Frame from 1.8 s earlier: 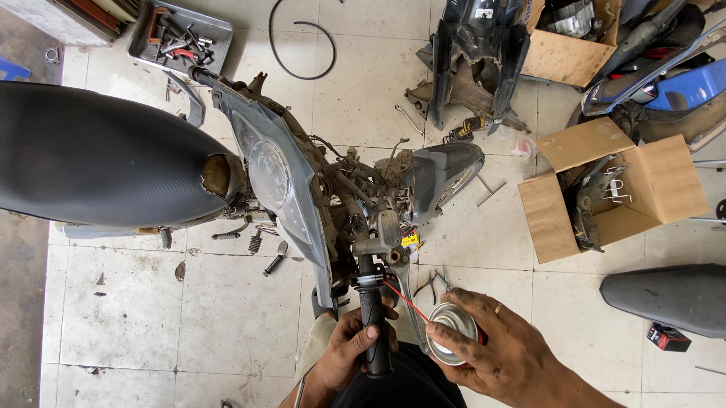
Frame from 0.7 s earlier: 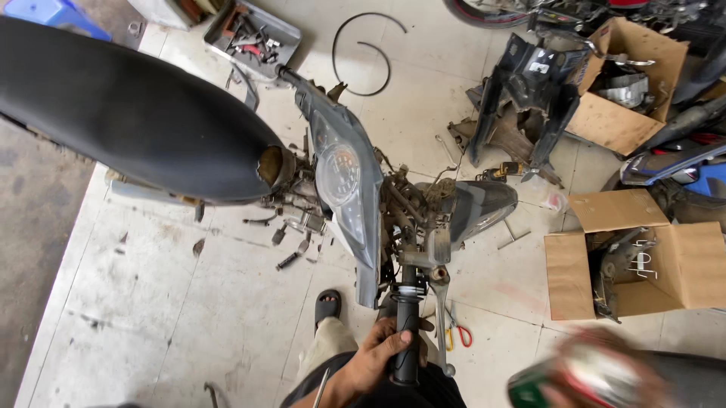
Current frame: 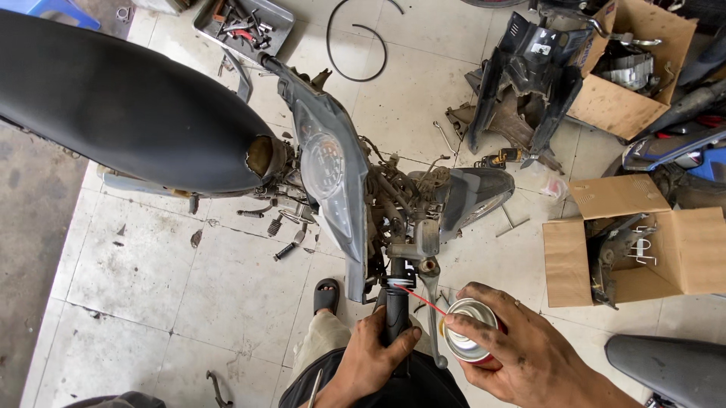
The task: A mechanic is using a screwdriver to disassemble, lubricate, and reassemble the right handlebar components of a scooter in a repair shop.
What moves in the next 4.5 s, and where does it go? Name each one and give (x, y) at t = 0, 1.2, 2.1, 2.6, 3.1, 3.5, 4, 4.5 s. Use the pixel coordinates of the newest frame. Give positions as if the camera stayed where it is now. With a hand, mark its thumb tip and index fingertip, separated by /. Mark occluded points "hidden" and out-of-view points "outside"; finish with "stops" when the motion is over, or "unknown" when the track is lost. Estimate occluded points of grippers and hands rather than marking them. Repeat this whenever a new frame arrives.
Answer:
green and red spray can with straw: (474, 332) (493, 331) (598, 353) (599, 370) (492, 325) (490, 325) (489, 326) (520, 317)
left hand: (418, 336)/(400, 341) (418, 334)/(412, 368) (415, 334)/(412, 347) (407, 340)/(410, 338) (408, 336)/(409, 347) (407, 337)/(409, 345) (407, 336)/(408, 347) (406, 336)/(402, 343)
right hand: (464, 364)/(450, 324) (481, 364)/(473, 321) (601, 337)/(585, 347) (534, 371)/(573, 378) (475, 354)/(475, 314) (472, 354)/(471, 312) (470, 355)/(471, 315) (511, 333)/(544, 307)

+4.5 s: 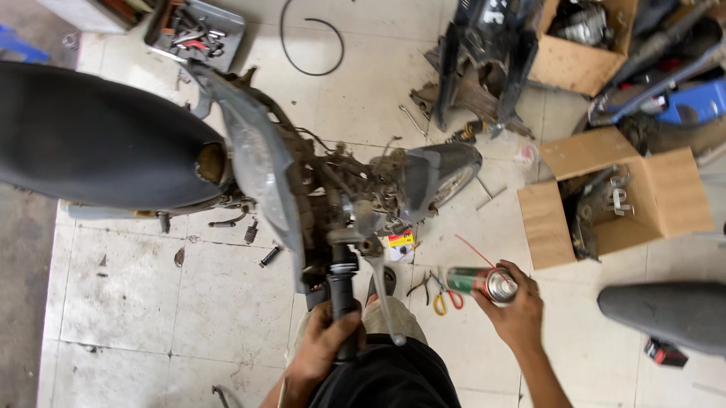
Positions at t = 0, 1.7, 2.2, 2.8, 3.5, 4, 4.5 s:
green and red spray can with straw: (482, 282) (421, 277) (417, 275) (396, 312) hidden hidden hidden
black rubber throttle grip: (344, 309) hidden hidden (348, 296) (356, 297) stops
right hand: (475, 299)/(502, 268) (415, 288)/(430, 282) (411, 283)/(428, 279) (377, 327)/(357, 311) (354, 319)/(347, 309) (348, 322)/(365, 300) (355, 321)/(363, 293)

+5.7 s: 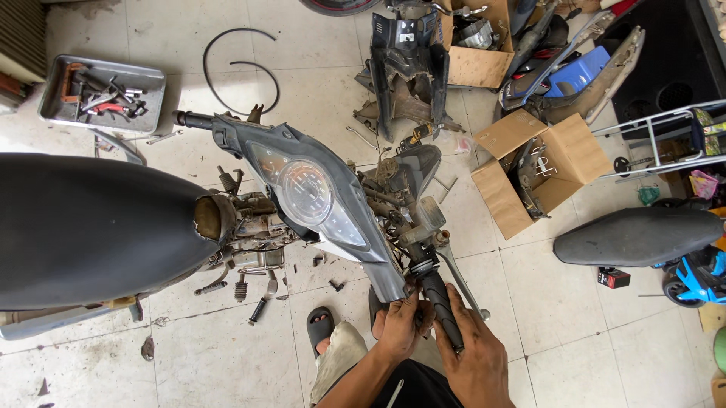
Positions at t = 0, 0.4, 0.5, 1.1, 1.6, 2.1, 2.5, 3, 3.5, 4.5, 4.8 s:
black throttle housing cover: hidden hidden hidden hidden hidden hidden hidden (494, 295) (428, 269) stops
left hand: (419, 294)/(427, 308) (417, 294)/(428, 313) (416, 293)/(428, 307) (415, 293)/(435, 305) (414, 299)/(431, 299) (416, 290)/(443, 287) (417, 292)/(438, 284) (436, 295)/(430, 290) (444, 289)/(435, 275) (406, 286)/(424, 273) (410, 282)/(427, 279)
right hand: (433, 333)/(450, 292) (445, 331)/(444, 301) (438, 337)/(451, 297) (433, 348)/(462, 316) (416, 336)/(441, 322) (422, 331)/(419, 332) (472, 363)/(466, 315) (492, 316)/(498, 291) (433, 273)/(443, 267) (442, 279)/(433, 268) (442, 276)/(426, 272)

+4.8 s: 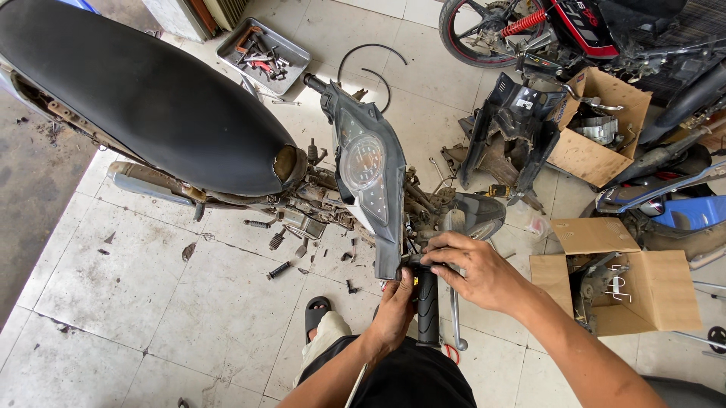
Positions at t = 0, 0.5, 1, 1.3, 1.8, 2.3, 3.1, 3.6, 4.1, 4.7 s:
scooter handlebar with grey speedometer cowl: (368, 163) (368, 163) (371, 161) (374, 161) (376, 163) (360, 162) (353, 161) (372, 162) stops
left hand: (407, 275)/(424, 283) (414, 263)/(409, 276) (417, 261)/(423, 264) (419, 261)/(427, 271) (414, 262)/(425, 287) (434, 285)/(440, 273) (427, 268)/(438, 274) (430, 263)/(425, 252) (426, 262)/(422, 274) (425, 263)/(423, 276)
right hand: (434, 274)/(422, 265) (455, 267)/(423, 255) (452, 253)/(435, 256) (446, 249)/(440, 255) (447, 260)/(442, 251) (438, 271)/(432, 249) (471, 271)/(448, 260) (494, 293)/(474, 283) (466, 243)/(447, 240) (443, 258)/(443, 261)

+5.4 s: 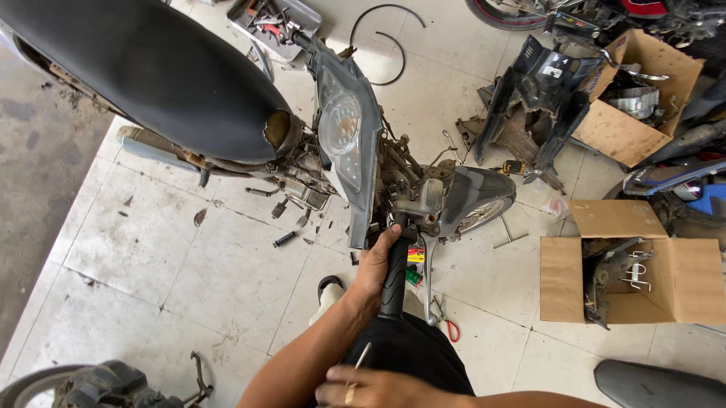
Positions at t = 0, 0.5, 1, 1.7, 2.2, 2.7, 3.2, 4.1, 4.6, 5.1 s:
yellow and red screwdriver: hidden (517, 160) (525, 149) (466, 165) (483, 155) (476, 158) (459, 162) (434, 156) (507, 163) (496, 163)
left hand: (399, 233)/(407, 251) (401, 238)/(401, 259) (404, 238)/(404, 251) (402, 239)/(403, 250) (404, 237)/(402, 253) (405, 233)/(404, 252) (406, 230)/(404, 251) (394, 265)/(407, 276) (389, 262)/(385, 242) (418, 236)/(418, 228)

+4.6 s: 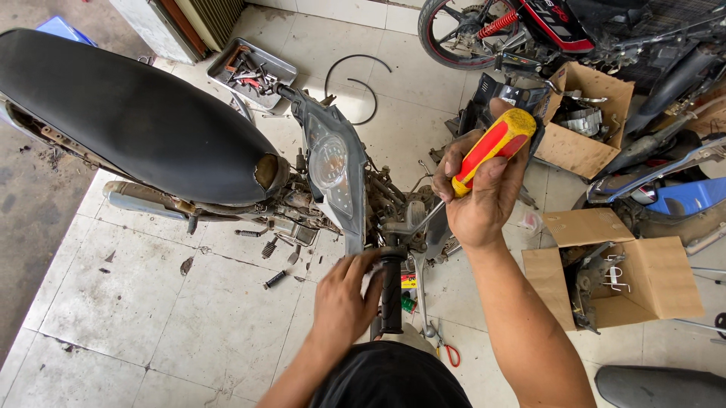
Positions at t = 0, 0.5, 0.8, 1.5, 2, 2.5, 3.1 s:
yellow and red screwdriver: (473, 173) (465, 174) (446, 166) (450, 174) (451, 176) (447, 173) (444, 164)
left hand: (386, 274)/(380, 256) (408, 250)/(407, 243) (396, 245)/(396, 247) (405, 247)/(399, 244) (380, 292)/(381, 287) (382, 269)/(397, 277) (384, 270)/(401, 278)
right hand: (498, 168)/(495, 110) (500, 168)/(473, 119) (449, 170)/(477, 113) (449, 169)/(459, 110) (465, 144)/(441, 124) (476, 169)/(452, 146) (489, 154)/(448, 133)

